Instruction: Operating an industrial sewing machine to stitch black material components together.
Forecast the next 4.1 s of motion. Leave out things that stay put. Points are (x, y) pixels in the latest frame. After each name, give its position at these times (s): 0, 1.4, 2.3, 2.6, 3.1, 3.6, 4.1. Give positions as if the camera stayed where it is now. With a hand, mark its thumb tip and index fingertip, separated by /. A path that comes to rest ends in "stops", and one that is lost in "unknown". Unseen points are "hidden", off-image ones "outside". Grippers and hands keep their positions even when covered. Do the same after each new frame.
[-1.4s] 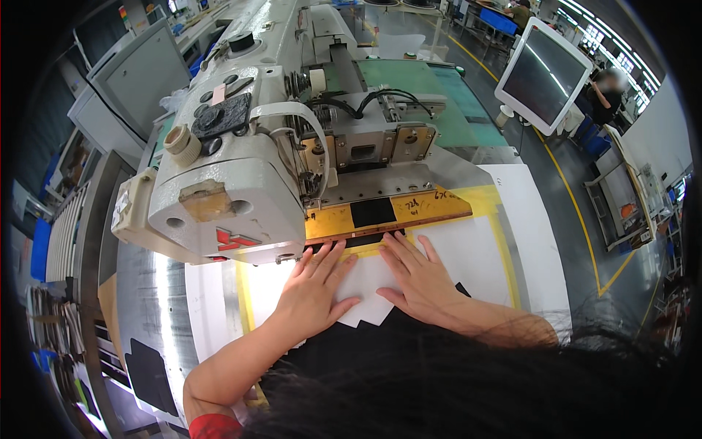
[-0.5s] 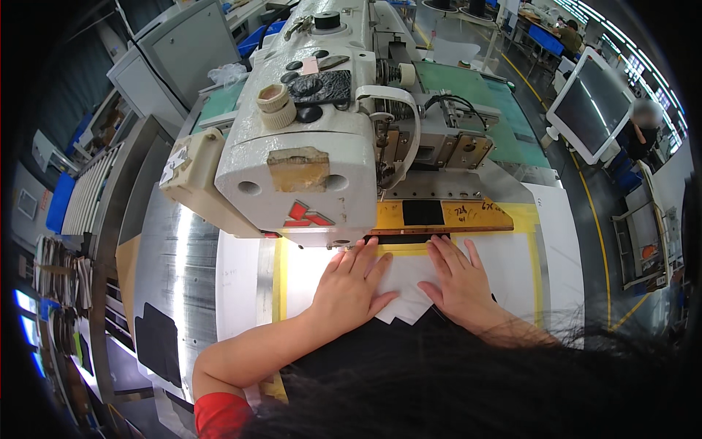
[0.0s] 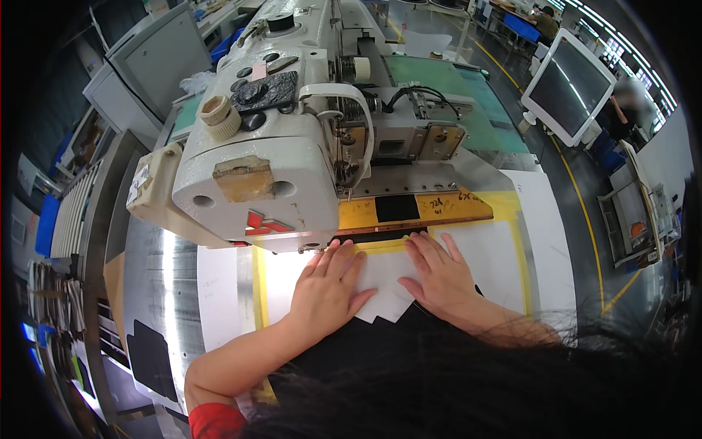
large black fabric panel: (367, 346) (376, 365) (370, 347) (376, 332) (382, 306) stops
left hand: (372, 290)/(359, 254) (369, 351)/(362, 322) (366, 313)/(365, 305) (368, 315)/(358, 291) (365, 304)/(349, 269) (362, 295)/(348, 257) (363, 297)/(347, 256)
right hand: (401, 281)/(411, 241) (392, 347)/(389, 323) (385, 315)/(390, 309) (391, 290)/(396, 282) (375, 240)/(384, 236) (375, 239)/(385, 233) (388, 234)/(396, 226)

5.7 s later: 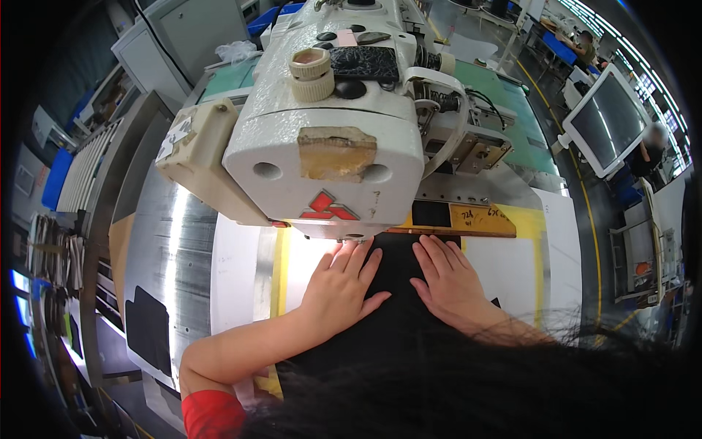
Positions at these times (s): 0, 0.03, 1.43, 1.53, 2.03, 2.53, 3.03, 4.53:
large black fabric panel: (397, 307) (396, 307) (395, 309) (395, 309) (393, 313) (395, 311) (402, 311) (412, 342)
left hand: (384, 294)/(377, 250) (385, 293)/(376, 249) (384, 292)/(375, 247) (383, 292)/(374, 248) (379, 290)/(370, 249) (379, 288)/(368, 249) (375, 287)/(364, 249) (424, 294)/(428, 257)
right hand: (413, 282)/(418, 244) (413, 282)/(418, 244) (414, 284)/(421, 244) (414, 283)/(420, 244) (410, 284)/(415, 244) (413, 288)/(418, 253) (438, 291)/(440, 258) (431, 290)/(436, 254)

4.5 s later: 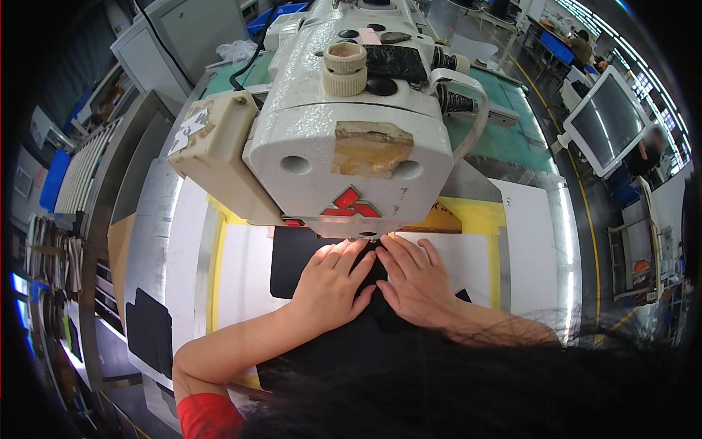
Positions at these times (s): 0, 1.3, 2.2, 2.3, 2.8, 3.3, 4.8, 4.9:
small rounded black fabric piece: (318, 250) (309, 241) (350, 245) (353, 245) (575, 322) (336, 237) (571, 333) (594, 329)
large black fabric panel: (356, 335) (340, 327) (341, 311) (349, 315) (613, 302) (336, 321) (473, 325) (516, 340)
left hand: (369, 288)/(371, 251) (340, 270)/(350, 253) (286, 281)/(296, 277) (282, 282)/(292, 278) (279, 268)/(289, 267) (395, 301)/(410, 295) (332, 301)/(354, 293) (345, 302)/(375, 292)
right hand: (379, 285)/(383, 249) (362, 294)/(350, 269) (370, 309)/(355, 283) (385, 321)/(366, 293) (637, 312)/(638, 303) (364, 402)/(345, 377) (583, 349)/(585, 332) (616, 342)/(619, 331)

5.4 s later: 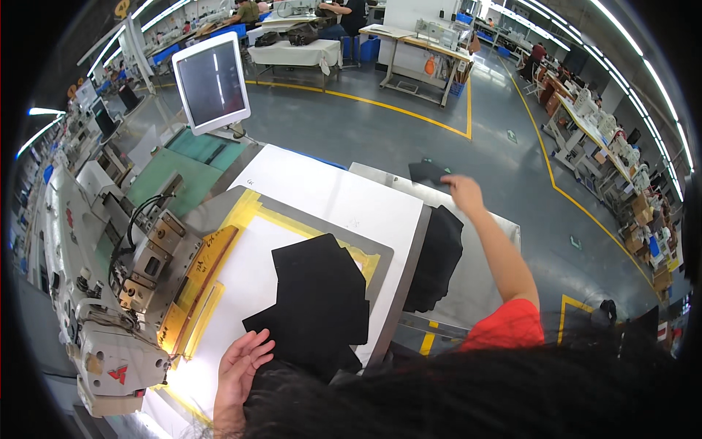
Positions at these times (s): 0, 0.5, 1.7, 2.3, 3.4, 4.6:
small rounded black fabric piece: hidden hidden outside outside (204, 414) (203, 380)
left hand: (248, 355)/(253, 330) (258, 359)/(263, 332) outside outside (187, 388)/(186, 388) (180, 389)/(175, 388)
right hand: (448, 184)/(440, 178) (434, 217)/(440, 220) (246, 359)/(245, 359) (248, 359)/(248, 360) (226, 393)/(212, 402) (227, 348)/(212, 350)

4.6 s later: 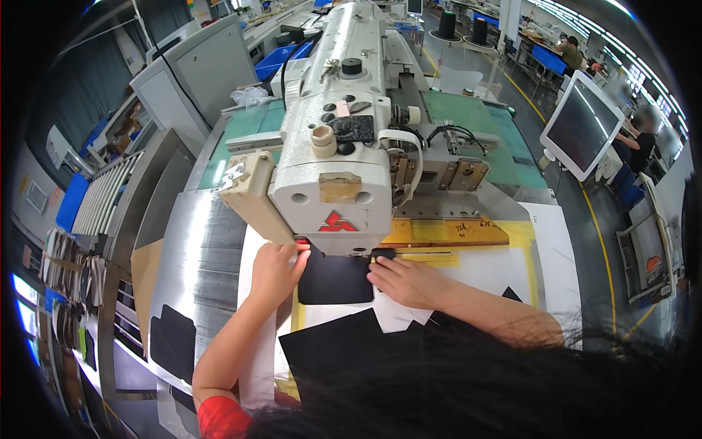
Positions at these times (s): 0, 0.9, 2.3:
small rounded black fabric piece: (335, 277) (400, 273) (412, 256)
left hand: (306, 256)/(303, 250) (407, 291)/(407, 253) (410, 296)/(399, 248)
right hand: (385, 286)/(373, 272) (434, 281)/(424, 265) (420, 295)/(429, 256)

